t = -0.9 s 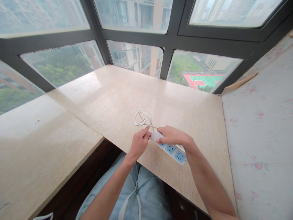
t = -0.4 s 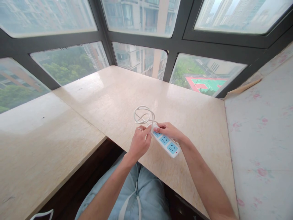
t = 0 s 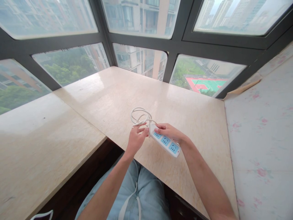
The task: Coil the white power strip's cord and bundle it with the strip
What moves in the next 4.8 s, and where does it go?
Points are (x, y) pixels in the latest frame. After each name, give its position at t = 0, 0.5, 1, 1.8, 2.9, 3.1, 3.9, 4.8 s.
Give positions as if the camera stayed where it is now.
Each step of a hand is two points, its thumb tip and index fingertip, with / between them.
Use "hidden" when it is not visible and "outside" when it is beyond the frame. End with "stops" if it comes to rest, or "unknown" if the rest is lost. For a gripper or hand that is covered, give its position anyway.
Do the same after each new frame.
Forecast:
white power strip with cord: (165, 140) (165, 144) (163, 143) (153, 135) (115, 114) (114, 115) (117, 117) (119, 117)
left hand: (149, 128)/(147, 124) (156, 132)/(149, 131) (155, 130)/(147, 127) (144, 129)/(138, 124) (125, 109)/(129, 106) (127, 109)/(132, 107) (134, 120)/(135, 120) (131, 125)/(133, 126)
right hand: (154, 130)/(151, 133) (149, 132)/(155, 136) (155, 125)/(155, 132) (163, 129)/(164, 135) (172, 129)/(176, 136) (172, 132)/(176, 138) (177, 131)/(185, 136) (164, 146)/(159, 133)

